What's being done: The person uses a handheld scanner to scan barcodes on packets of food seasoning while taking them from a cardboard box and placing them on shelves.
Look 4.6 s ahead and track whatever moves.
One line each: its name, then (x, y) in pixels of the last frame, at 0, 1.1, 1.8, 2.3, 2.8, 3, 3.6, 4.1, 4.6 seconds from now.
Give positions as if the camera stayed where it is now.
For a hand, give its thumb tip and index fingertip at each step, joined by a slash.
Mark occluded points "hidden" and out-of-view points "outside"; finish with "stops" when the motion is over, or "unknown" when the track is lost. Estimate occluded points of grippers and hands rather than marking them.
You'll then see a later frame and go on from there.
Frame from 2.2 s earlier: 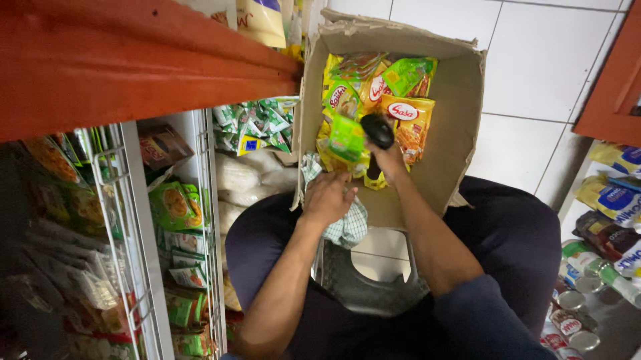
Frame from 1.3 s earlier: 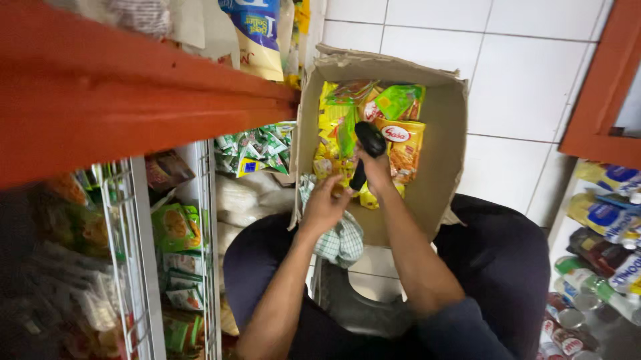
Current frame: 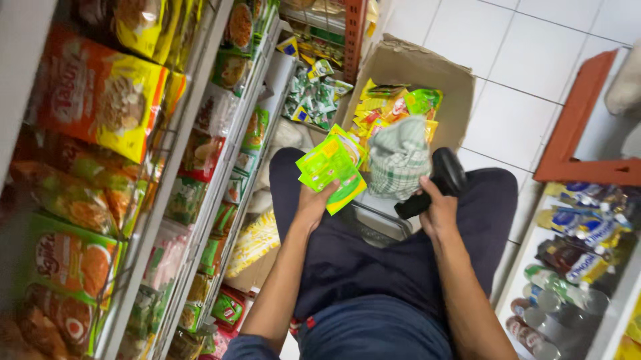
black handheld barcode scanner: (444, 177) (410, 189) (437, 193) (408, 217) (430, 201) (460, 184) (406, 210) (379, 204) (333, 204)
green Sajiku seasoning packets: (332, 170) (334, 188) (335, 215) (350, 236) (356, 227) (354, 224) (353, 224) (316, 225) (268, 247)
green and white checkered cloth: (399, 158) (371, 175) (390, 190) (375, 216) (386, 208) (414, 205) (375, 235) (338, 226) (302, 217)
left hand: (338, 183)/(332, 167) (330, 193)/(330, 180) (324, 215)/(327, 205) (349, 236)/(360, 219) (349, 224)/(358, 218) (321, 225)/(336, 208) (340, 203)/(336, 197) (313, 209)/(318, 206) (255, 227)/(265, 219)
right hand: (419, 182)/(428, 175) (391, 205)/(398, 197) (407, 209)/(421, 189) (386, 238)/(391, 217) (414, 226)/(420, 205) (432, 206)/(437, 185) (385, 234)/(391, 212) (360, 223)/(366, 212) (324, 217)/(324, 208)

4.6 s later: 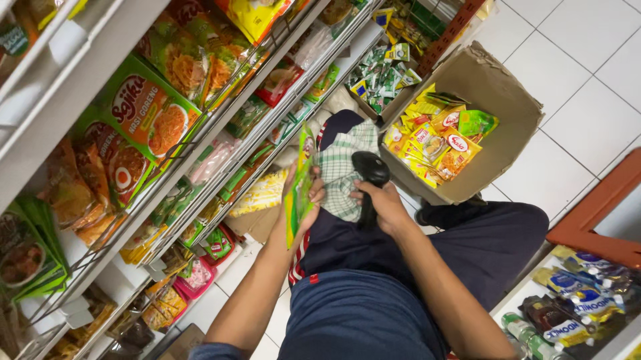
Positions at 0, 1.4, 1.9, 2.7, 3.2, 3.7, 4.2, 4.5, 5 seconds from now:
black handheld barcode scanner: (370, 173) (511, 203) (482, 200) (495, 205) (459, 189) (468, 203) (442, 194) (422, 201) (400, 206)
green Sajiku seasoning packets: (298, 186) (462, 180) (418, 174) (437, 163) (415, 156) (417, 164) (389, 148) (380, 142) (388, 149)
left hand: (294, 164)/(306, 160) (360, 155)/(369, 143) (388, 166)/(403, 161) (394, 165)/(407, 157) (407, 171)/(412, 156) (407, 172)/(401, 152) (384, 157)/(395, 149) (376, 150)/(387, 142) (382, 159)/(396, 152)
right hand: (358, 181)/(358, 175) (478, 202)/(483, 182) (454, 201)/(449, 180) (469, 195)/(470, 179) (425, 186)/(445, 175) (426, 192)/(445, 189) (414, 200)/(430, 188) (404, 214)/(415, 201) (382, 221)/(393, 207)

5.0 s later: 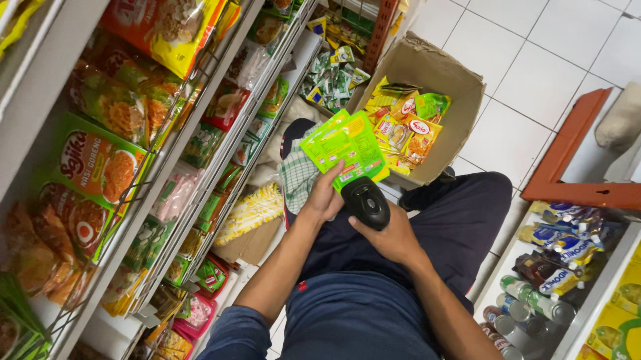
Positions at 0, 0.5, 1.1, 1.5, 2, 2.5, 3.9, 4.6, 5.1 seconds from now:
black handheld barcode scanner: (366, 203) (418, 178) (461, 164) (422, 153) (374, 185) (380, 174) (400, 152) (396, 119) (420, 69)
green Sajiku seasoning packets: (346, 150) (361, 171) (352, 154) (355, 136) (352, 126) (351, 128) (364, 126) (330, 96) (349, 36)
left hand: (341, 162)/(354, 151) (358, 177)/(362, 164) (340, 155)/(350, 151) (348, 142)/(357, 140) (341, 140)/(355, 137) (349, 143)/(358, 144) (345, 145)/(331, 115) (324, 116)/(318, 106) (324, 62)/(321, 56)
right hand: (351, 222)/(360, 205) (389, 192)/(401, 178) (428, 174)/(441, 160) (400, 163)/(408, 157) (360, 203)/(365, 192) (362, 189)/(376, 168) (374, 167)/(386, 152) (362, 128)/(379, 113) (380, 72)/(405, 58)

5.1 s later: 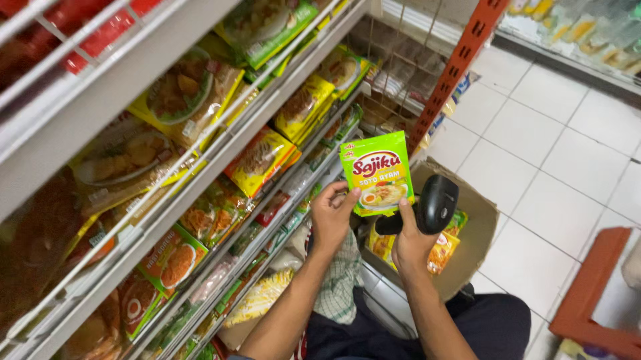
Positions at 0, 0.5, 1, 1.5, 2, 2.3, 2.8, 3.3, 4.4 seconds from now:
black handheld barcode scanner: (436, 204) (424, 155) (418, 100) (382, 70) (388, 88) (430, 190) (436, 267) (417, 268) (423, 266)
green Sajiku seasoning packets: (378, 174) (380, 112) (367, 79) (344, 69) (352, 76) (352, 76) hidden hidden hidden
left hand: (356, 190)/(353, 184) (363, 133)/(361, 133) (350, 119)/(342, 99) (350, 132)/(334, 105) (362, 141)/(350, 107) (402, 201)/(403, 176) (395, 256)/(395, 249) (398, 257)/(398, 244) (401, 257)/(400, 246)
right hand: (401, 202)/(423, 193) (393, 152)/(410, 148) (384, 102)/(396, 100) (355, 83)/(366, 85) (363, 93)/(376, 92) (412, 193)/(414, 191) (426, 272)/(427, 274) (408, 268)/(414, 271) (415, 262)/(418, 268)

